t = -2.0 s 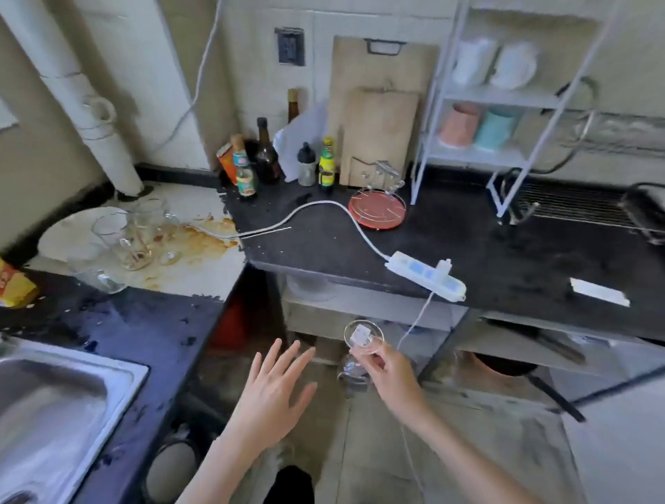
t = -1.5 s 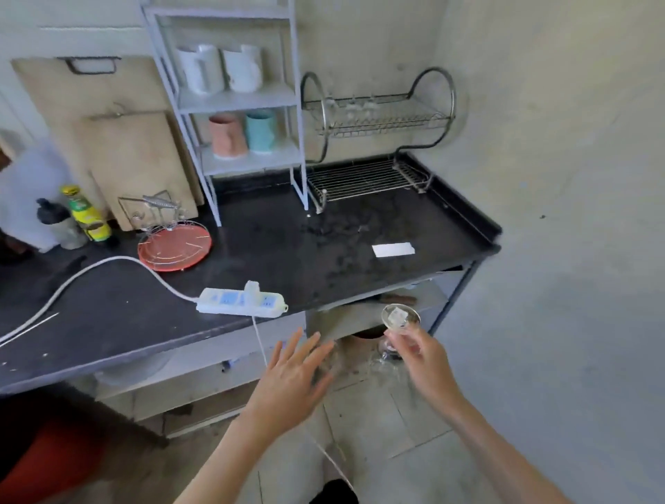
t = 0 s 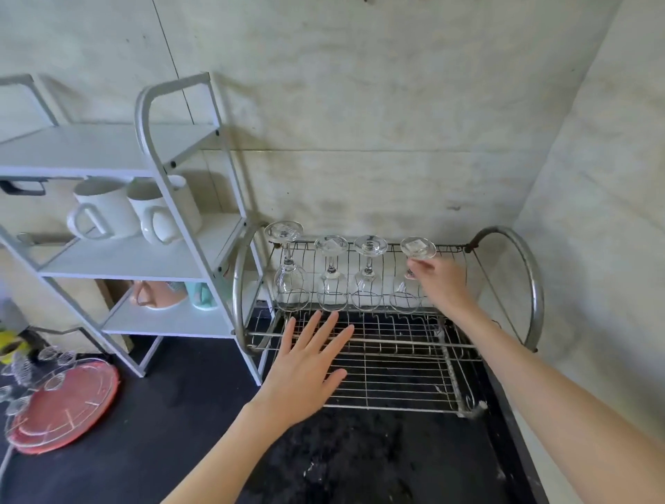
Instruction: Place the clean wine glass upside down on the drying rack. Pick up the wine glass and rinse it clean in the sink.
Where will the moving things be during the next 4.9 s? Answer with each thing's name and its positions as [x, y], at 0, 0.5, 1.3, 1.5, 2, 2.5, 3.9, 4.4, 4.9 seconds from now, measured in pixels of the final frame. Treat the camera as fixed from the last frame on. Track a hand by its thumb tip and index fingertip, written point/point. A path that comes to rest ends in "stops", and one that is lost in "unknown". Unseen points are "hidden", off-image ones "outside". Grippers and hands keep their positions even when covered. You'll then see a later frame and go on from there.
left hand: [341, 373]/[341, 336] [340, 376]/[340, 336] outside/[271, 467] outside unknown
right hand: [409, 261]/[406, 265] [403, 264]/[402, 264] [299, 493]/[316, 410] outside unknown

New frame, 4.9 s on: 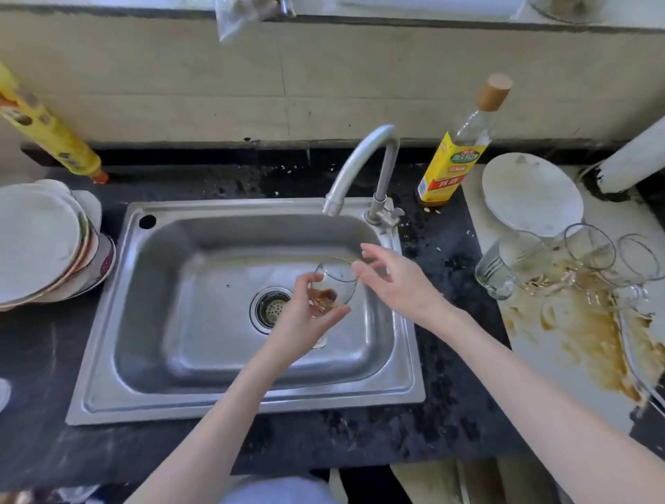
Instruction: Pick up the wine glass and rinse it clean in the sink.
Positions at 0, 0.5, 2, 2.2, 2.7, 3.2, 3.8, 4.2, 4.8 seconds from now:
small clear wine glass: [327, 296] [329, 280] [321, 318] [316, 303] [328, 284] [324, 287] [326, 318] [324, 294] [317, 296]
left hand: [348, 307]/[326, 278] [344, 281]/[322, 260] [321, 299]/[333, 317] [324, 291]/[323, 296] [325, 293]/[323, 278] [335, 298]/[315, 268] [310, 295]/[323, 303] [300, 274]/[311, 265] [308, 256]/[311, 262]
right hand: [351, 263]/[359, 240] [384, 226]/[393, 206] [330, 299]/[330, 311] [324, 285]/[318, 300] [340, 259]/[315, 272] [338, 266]/[308, 279] [322, 308]/[320, 321] [322, 274]/[310, 282] [325, 263]/[315, 305]

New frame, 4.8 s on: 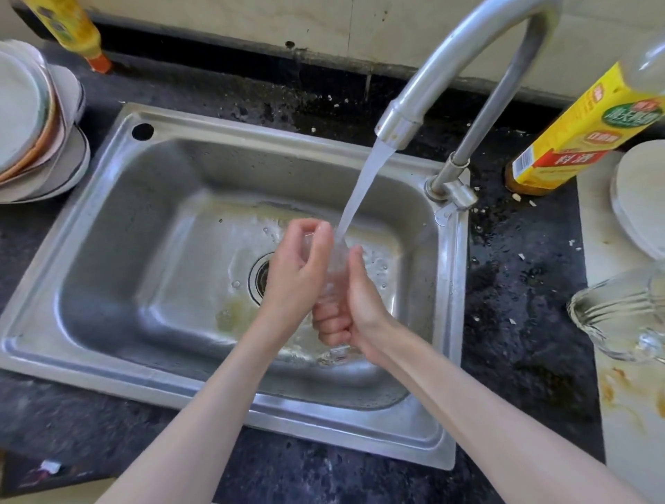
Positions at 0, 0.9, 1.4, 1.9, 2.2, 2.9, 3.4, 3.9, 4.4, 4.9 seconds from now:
small clear wine glass: [330, 286] [336, 280] [332, 274] [323, 269] [343, 251] [340, 246] [347, 265] [350, 279] [348, 272] [346, 278]
left hand: [332, 221]/[335, 230] [325, 204]/[347, 219] [308, 199]/[343, 213] [292, 209]/[325, 218] [324, 265]/[329, 245] [342, 267]/[339, 265] [341, 282]/[349, 274] [327, 297]/[352, 291] [339, 305]/[367, 301] [340, 311]/[348, 307]
right hand: [356, 237]/[326, 295] [351, 233]/[309, 264] [351, 231]/[312, 275] [348, 236]/[303, 262] [357, 219]/[328, 259] [349, 221]/[336, 245] [349, 225]/[328, 253] [340, 231]/[322, 260] [352, 229]/[325, 271] [350, 232]/[320, 277]

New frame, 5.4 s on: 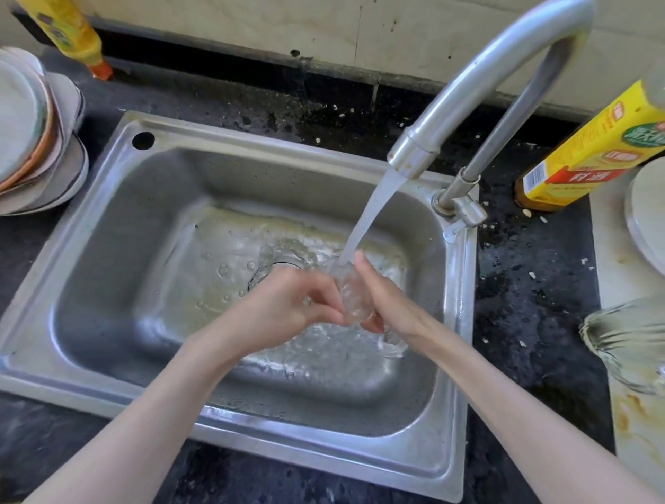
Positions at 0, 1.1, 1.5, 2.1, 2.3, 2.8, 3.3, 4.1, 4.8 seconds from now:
small clear wine glass: [357, 299] [364, 305] [350, 295] [344, 284] [338, 285] [345, 265] [337, 253] [313, 246] [326, 264]
left hand: [346, 314]/[345, 312] [351, 323]/[352, 316] [357, 290]/[336, 285] [343, 257]/[328, 265] [349, 232]/[331, 238] [345, 208]/[351, 231] [358, 217]/[355, 242] [311, 203]/[319, 230] [319, 229]/[326, 258]
right hand: [349, 249]/[320, 291] [363, 244]/[335, 313] [356, 259]/[320, 274] [363, 246]/[311, 275] [362, 241]/[293, 283] [337, 272]/[340, 295] [338, 253]/[335, 277] [346, 246]/[332, 242] [356, 245]/[339, 253]

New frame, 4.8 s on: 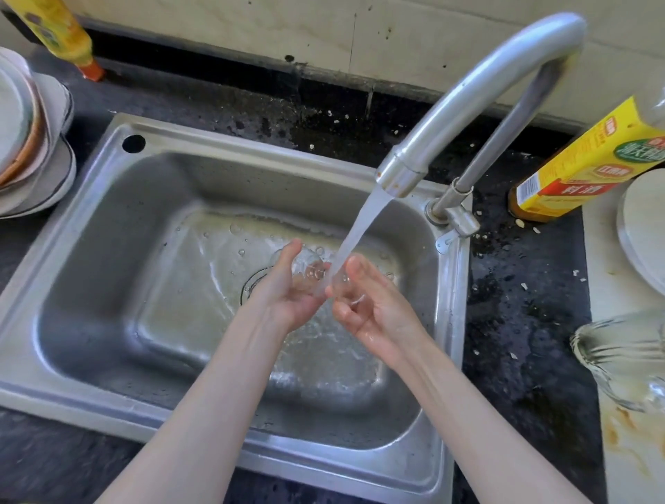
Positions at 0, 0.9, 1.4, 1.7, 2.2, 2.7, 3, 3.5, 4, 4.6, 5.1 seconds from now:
small clear wine glass: [317, 273] [336, 279] [345, 294] [345, 277] [350, 269] [359, 261] [323, 265] [308, 286] [356, 282] [348, 292] outside
metal faucet handle: [461, 225] [461, 225] [461, 225] [461, 225] [461, 225] [464, 214] [468, 210] [467, 220] stops
left hand: [311, 237]/[318, 266] [368, 278]/[331, 244] [365, 314]/[350, 258] [372, 304]/[354, 244] [373, 300]/[358, 236] [386, 292]/[369, 224] [355, 295]/[335, 224] [354, 285]/[293, 250] [351, 336]/[313, 277] [334, 345]/[324, 277] unknown
right hand: [347, 257]/[329, 264] [349, 299]/[346, 297] [361, 302]/[361, 304] [421, 261]/[398, 258] [440, 248]/[427, 239] [506, 200]/[471, 205] [520, 193]/[474, 200] [343, 287]/[318, 315] [355, 257]/[343, 269] [344, 284]/[335, 277] outside/[495, 468]

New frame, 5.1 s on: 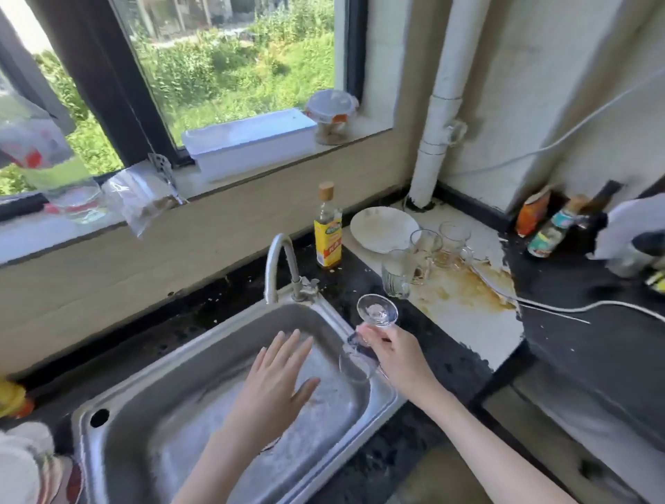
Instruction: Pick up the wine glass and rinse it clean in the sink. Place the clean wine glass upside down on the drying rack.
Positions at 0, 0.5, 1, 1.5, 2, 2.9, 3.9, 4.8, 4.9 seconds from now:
small clear wine glass: [365, 339] outside hidden hidden hidden hidden hidden hidden hidden
left hand: [316, 381]/[311, 331] outside unknown
right hand: [360, 328]/[355, 335] outside unknown

